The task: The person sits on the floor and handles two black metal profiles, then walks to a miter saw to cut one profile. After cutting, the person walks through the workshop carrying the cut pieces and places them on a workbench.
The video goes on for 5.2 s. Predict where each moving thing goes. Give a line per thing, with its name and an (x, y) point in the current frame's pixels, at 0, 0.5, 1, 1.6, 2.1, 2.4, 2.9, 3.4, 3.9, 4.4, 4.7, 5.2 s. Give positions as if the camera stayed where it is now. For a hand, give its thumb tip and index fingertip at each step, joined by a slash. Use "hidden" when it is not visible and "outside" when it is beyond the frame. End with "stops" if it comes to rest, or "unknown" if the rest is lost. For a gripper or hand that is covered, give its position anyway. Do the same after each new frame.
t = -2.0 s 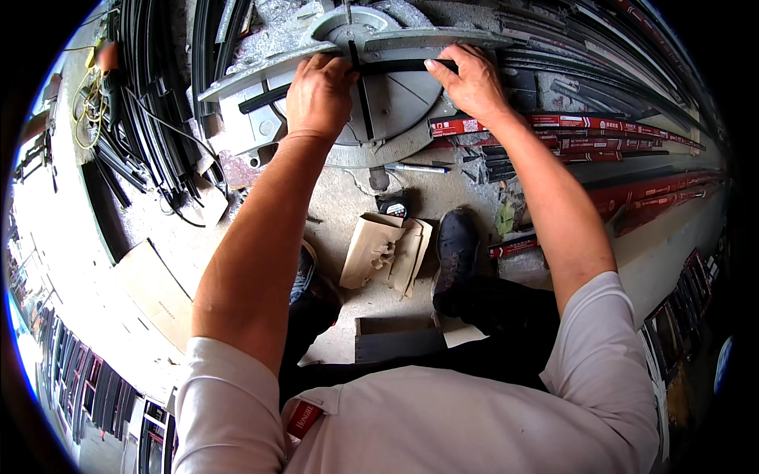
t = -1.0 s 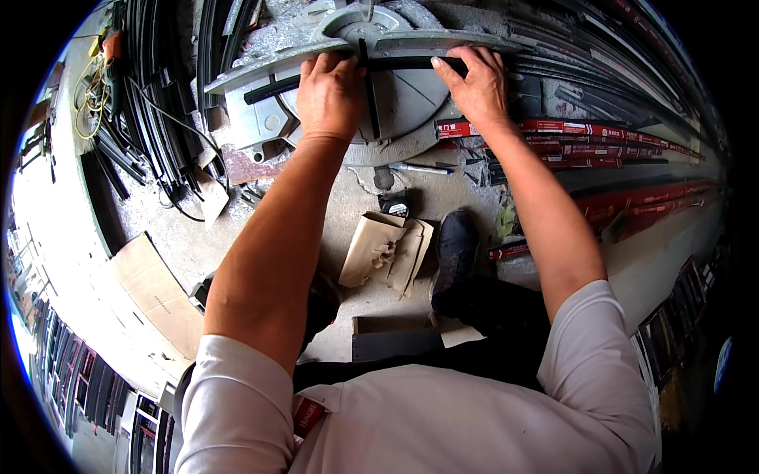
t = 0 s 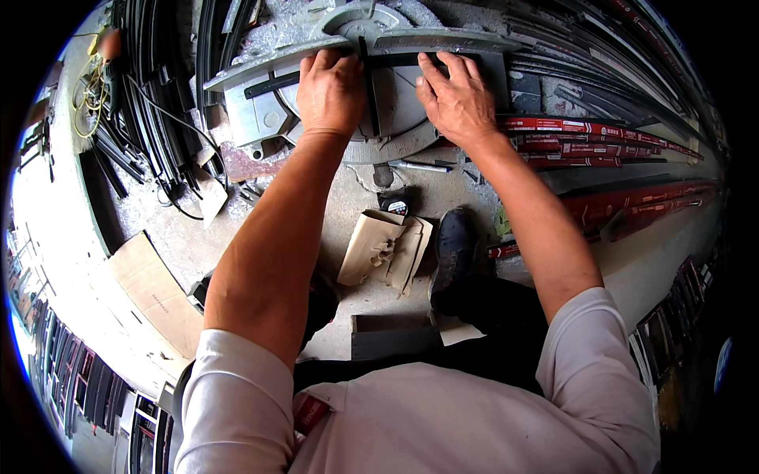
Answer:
miter saw with teal handle: (364, 52) (364, 52) (364, 52) (364, 52) (364, 52) (364, 52) (364, 52) (350, 30) (379, 15) (410, 57) (412, 60) (411, 63)
left hand: (359, 66)/(358, 60) (318, 82)/(308, 66) (297, 82)/(286, 69) (301, 74)/(287, 73) (302, 73)/(287, 74) stops

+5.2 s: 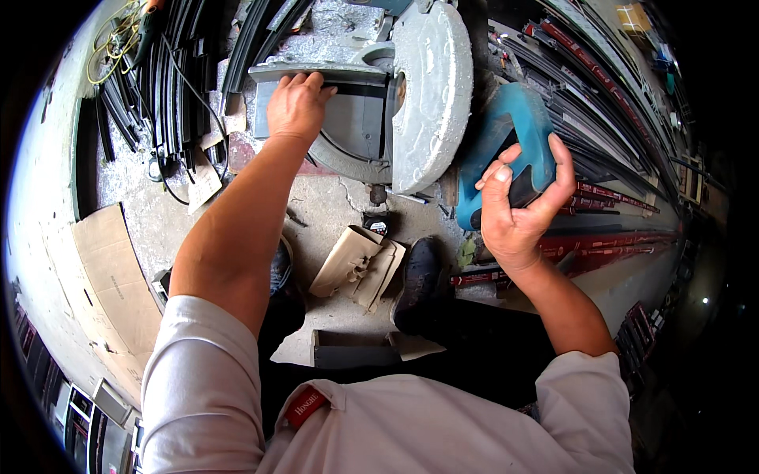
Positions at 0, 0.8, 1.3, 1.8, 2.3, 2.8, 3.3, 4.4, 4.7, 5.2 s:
black metal profile: (334, 88) (334, 86) (334, 87) (334, 86) (334, 86) (334, 86) (329, 89) (340, 111) (340, 122) (348, 149)
miter saw with teal handle: (420, 104) (418, 105) (418, 106) (416, 106) (414, 107) (410, 110) (424, 97) (409, 64) stops
left hand: (332, 89)/(317, 88) (332, 89)/(316, 87) (333, 88)/(316, 88) (332, 89)/(316, 88) (332, 89)/(316, 88) (332, 89)/(316, 88) (327, 96)/(310, 89) (330, 132)/(310, 122) (338, 140)/(317, 135) (353, 163)/(334, 164)
right hand: (501, 167)/(548, 138) (493, 173)/(542, 140) (490, 176)/(539, 143) (488, 176)/(537, 147) (477, 184)/(529, 153) (469, 190)/(519, 165) (564, 68)/(587, 30) (515, 76)/(516, 71) (441, 116)/(449, 96) (433, 122)/(441, 101)

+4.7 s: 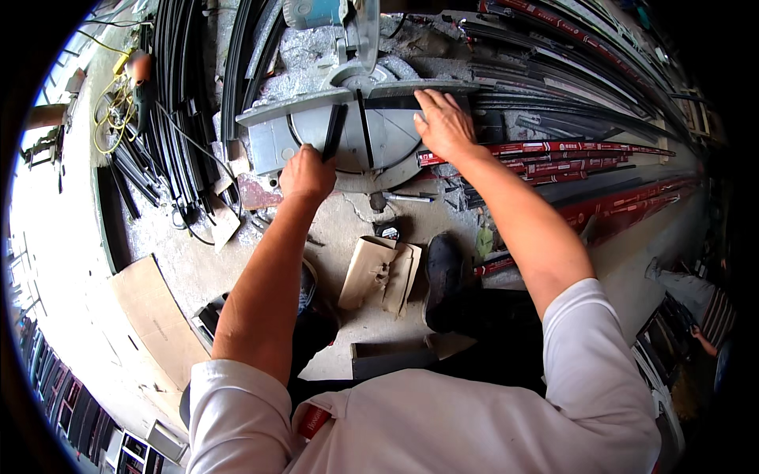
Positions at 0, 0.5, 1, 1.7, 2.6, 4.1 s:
black metal profile: (331, 145) (344, 167) (345, 177) (349, 183) (339, 182) (282, 154)
black metal profile: (409, 102) (409, 117) (408, 122) (405, 135) (348, 187) (281, 153)
left hand: (332, 161)/(313, 161) (351, 178)/(336, 184) (358, 185)/(349, 191) (357, 188)/(350, 188) (336, 188)/(342, 183) (285, 163)/(275, 141)
right hand: (418, 114)/(421, 93) (415, 122)/(417, 100) (413, 135)/(421, 114) (413, 142)/(417, 130) (352, 203)/(364, 198) (268, 160)/(273, 146)

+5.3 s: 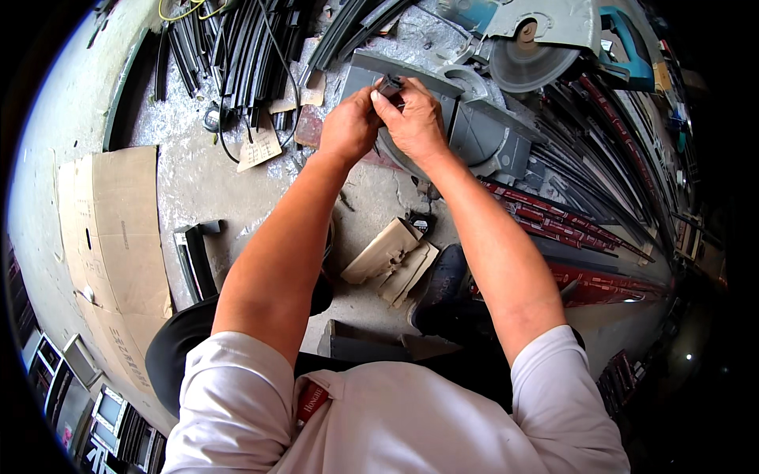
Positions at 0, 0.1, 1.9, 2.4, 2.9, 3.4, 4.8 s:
black metal profile: (385, 90) (385, 88) (472, 292) (498, 378) hidden hidden hidden
black metal profile: (393, 91) (392, 90) (480, 291) (503, 380) hidden hidden hidden
left hand: (382, 107)/(378, 95) (381, 107)/(376, 97) (464, 323)/(431, 311) (482, 418)/(466, 378) unknown
right hand: (377, 94)/(384, 86) (377, 96)/(383, 88) (494, 256)/(468, 281) (521, 363)/(476, 387) unknown

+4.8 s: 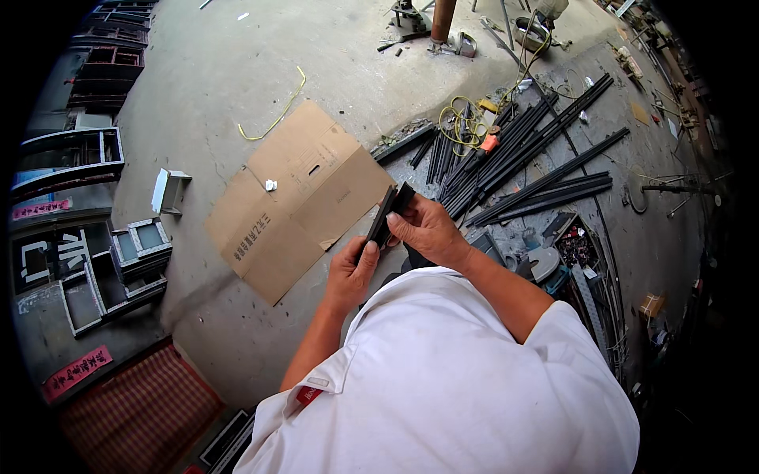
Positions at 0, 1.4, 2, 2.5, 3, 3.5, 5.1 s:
black metal profile: (379, 222) outside outside outside outside outside hidden
black metal profile: (393, 217) outside outside outside outside outside hidden
left hand: (373, 243)/(380, 251) outside/(296, 4) outside outside outside outside unknown
right hand: (390, 217)/(381, 205) outside outside outside outside outside unknown

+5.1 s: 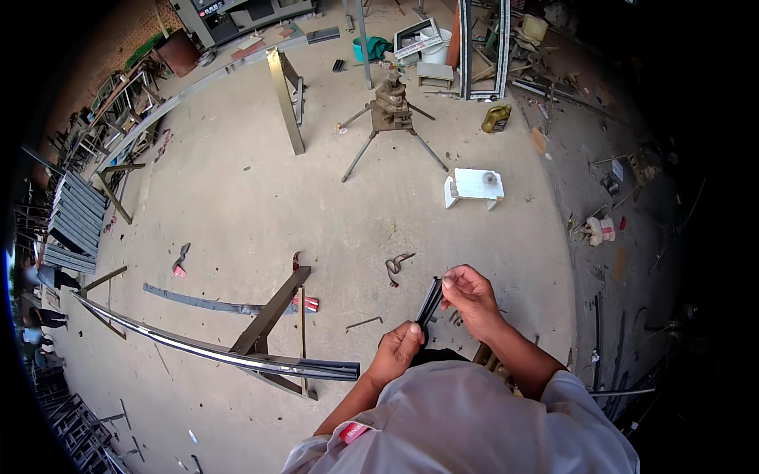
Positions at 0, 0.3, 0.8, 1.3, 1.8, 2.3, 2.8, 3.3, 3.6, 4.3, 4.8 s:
black metal profile: (427, 307) (422, 224) (360, 111) (346, 63) (377, 39) (352, 52) (352, 40) (352, 25) (362, 24) (357, 11) (356, 4)
black metal profile: (432, 309) (427, 227) (364, 111) (349, 63) (378, 39) (353, 52) (353, 39) (353, 25) (363, 23) (358, 11) (357, 3)
long metal sawhorse: (172, 101) (172, 101) (172, 101) (172, 101) (172, 101) (250, 55) (248, 63) (240, 67) (241, 67) (233, 68) (220, 69)
left hand: (414, 328)/(419, 345) (412, 246)/(413, 265) (349, 120)/(357, 131) (339, 74)/(342, 81) (314, 45)/(321, 57) (295, 44)/(300, 61) (282, 59)/(290, 69) (285, 62)/(292, 73) (284, 65)/(289, 77) (278, 73)/(283, 83) (284, 72)/(288, 80)
right hand: (443, 285)/(443, 284) (442, 199)/(442, 199) (344, 109)/(343, 122) (336, 56)/(334, 65) (375, 37)/(376, 41) (352, 53)/(350, 53) (352, 41)/(350, 41) (347, 28)/(347, 29) (357, 26)/(359, 26) (354, 11)/(358, 13) (351, 6)/(353, 6)

